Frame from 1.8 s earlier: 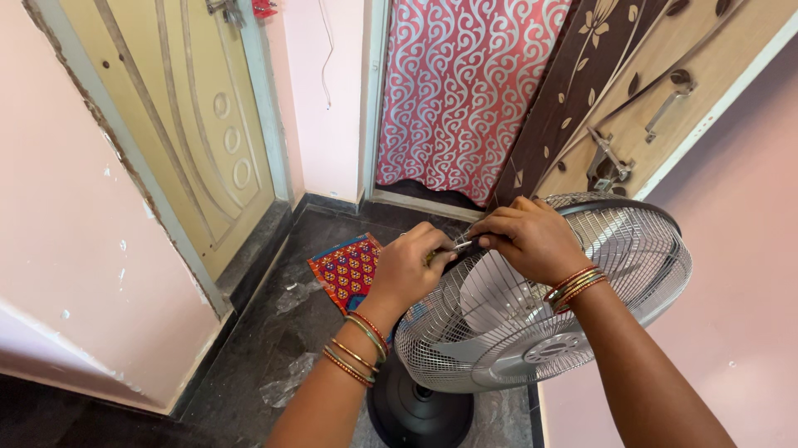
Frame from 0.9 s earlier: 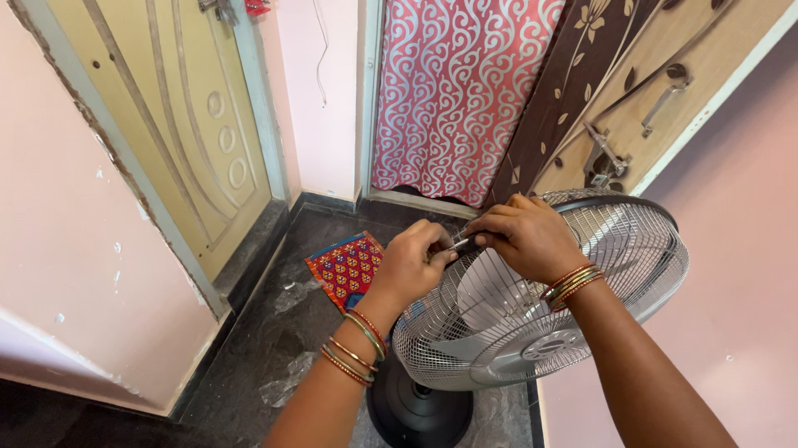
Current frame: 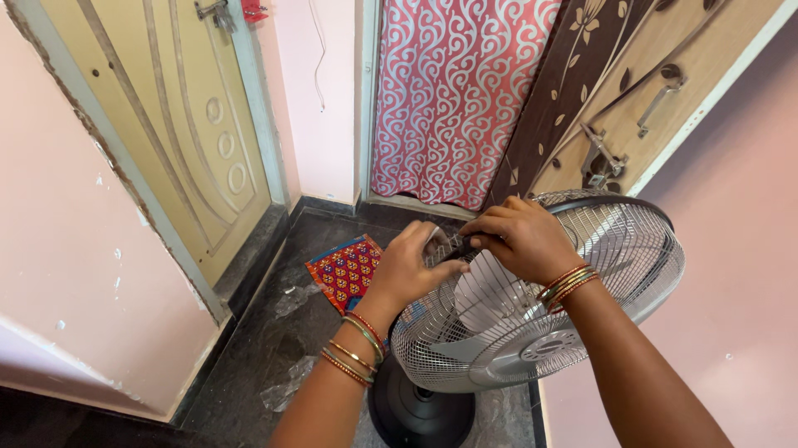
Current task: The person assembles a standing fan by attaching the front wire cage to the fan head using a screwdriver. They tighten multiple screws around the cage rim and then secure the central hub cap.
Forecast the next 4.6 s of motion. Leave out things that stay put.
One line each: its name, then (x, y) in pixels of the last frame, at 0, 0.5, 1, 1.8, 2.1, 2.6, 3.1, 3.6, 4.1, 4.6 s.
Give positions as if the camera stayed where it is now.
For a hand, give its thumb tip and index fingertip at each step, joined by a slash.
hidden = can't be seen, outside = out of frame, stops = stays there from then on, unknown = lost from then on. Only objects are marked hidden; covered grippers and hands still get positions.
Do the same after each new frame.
pedestal fan with wire cage: (537, 296) (540, 297) (543, 296) (528, 293) (524, 295) (531, 289) (526, 292) (527, 286) (529, 281) (530, 288)
yellow-handled screwdriver: (433, 236) (439, 242) hidden hidden hidden hidden hidden (462, 235) (466, 227) (467, 237)
left hand: (470, 269)/(437, 245) (467, 263)/(443, 251) (459, 259)/(441, 254) (495, 301)/(436, 253) (498, 308)/(433, 260) (491, 301)/(439, 250) (491, 297)/(436, 254) (500, 307)/(440, 253) (502, 299)/(439, 247) (504, 302)/(444, 262)
right hand: (473, 243)/(468, 233) (476, 249)/(490, 228) (472, 246)/(487, 225) (668, 292)/(640, 292) (660, 295)/(628, 283) (664, 292)/(631, 283) (649, 316)/(618, 305) (612, 350)/(573, 335) (608, 347)/(583, 330) (604, 343)/(580, 324)

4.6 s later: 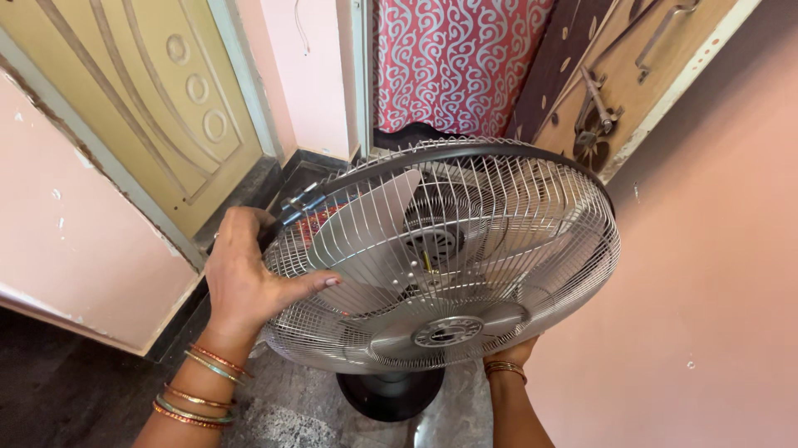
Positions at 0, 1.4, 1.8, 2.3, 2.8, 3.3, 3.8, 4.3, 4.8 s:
pedestal fan with wire cage: (440, 259) (446, 263) (426, 267) (393, 274) (352, 280) (353, 282) (356, 281) stops
yellow-handled screwdriver: (299, 195) hidden (258, 214) (255, 223) (251, 232) (233, 238) (247, 241) (256, 227) (242, 227)
left hand: (340, 276)/(267, 224) (370, 271)/(316, 188) (266, 231)/(253, 206) (274, 230)/(267, 204) (259, 241)/(251, 217) (251, 239)/(251, 223) (262, 252)/(257, 225) (244, 222)/(255, 216) (246, 236)/(240, 222)
right hand: (545, 325)/(527, 302) (535, 323)/(523, 304) (664, 276)/(674, 269) (281, 221)/(276, 199) (272, 220)/(275, 206) (289, 222)/(283, 202) (290, 219)/(287, 199) (292, 215)/(293, 201) (292, 211)/(293, 199)

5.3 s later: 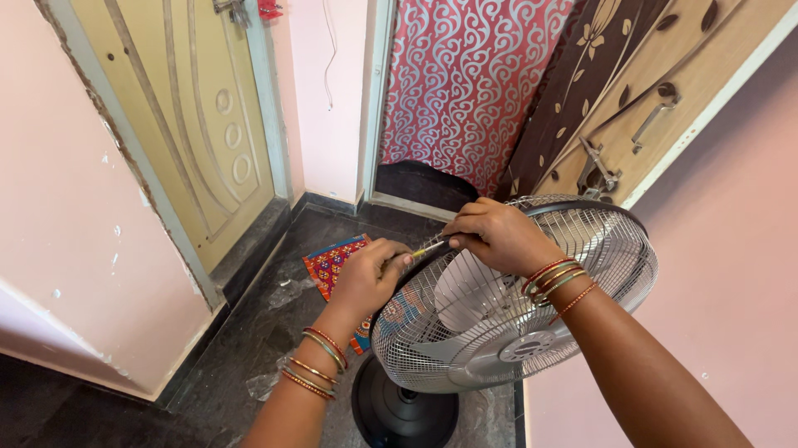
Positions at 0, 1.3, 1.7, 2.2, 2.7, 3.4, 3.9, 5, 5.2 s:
yellow-handled screwdriver: (416, 254) (415, 257) (411, 261) (418, 255) (415, 267) (413, 274) (418, 284) (412, 296) (422, 287)
left hand: (409, 259)/(409, 254) (419, 264)/(409, 256) (423, 271)/(407, 258) (412, 254)/(411, 258) (456, 305)/(414, 254) (462, 311)/(413, 269) (467, 310)/(427, 267) (465, 315)/(411, 273) (474, 309)/(420, 267)
right hand: (451, 244)/(448, 234) (453, 245)/(448, 233) (453, 245)/(448, 234) (452, 246)/(447, 235) (446, 243)/(442, 234) (629, 326)/(596, 333) (615, 328)/(595, 310) (621, 337)/(599, 317) (617, 340)/(598, 321)

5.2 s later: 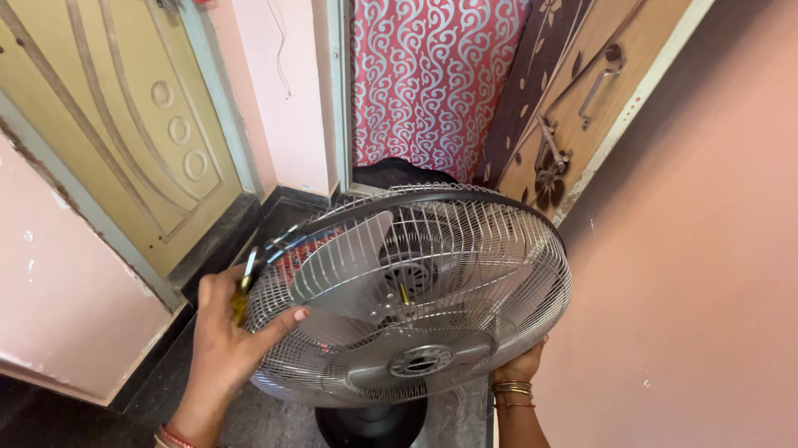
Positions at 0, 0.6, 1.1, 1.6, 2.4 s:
yellow-handled screwdriver: (243, 291) (286, 236) (291, 240) (289, 236) (305, 235)
left hand: (307, 314)/(252, 268) (330, 283)/(293, 229) (340, 287)/(297, 227) (339, 288)/(295, 224) (349, 308)/(306, 240)

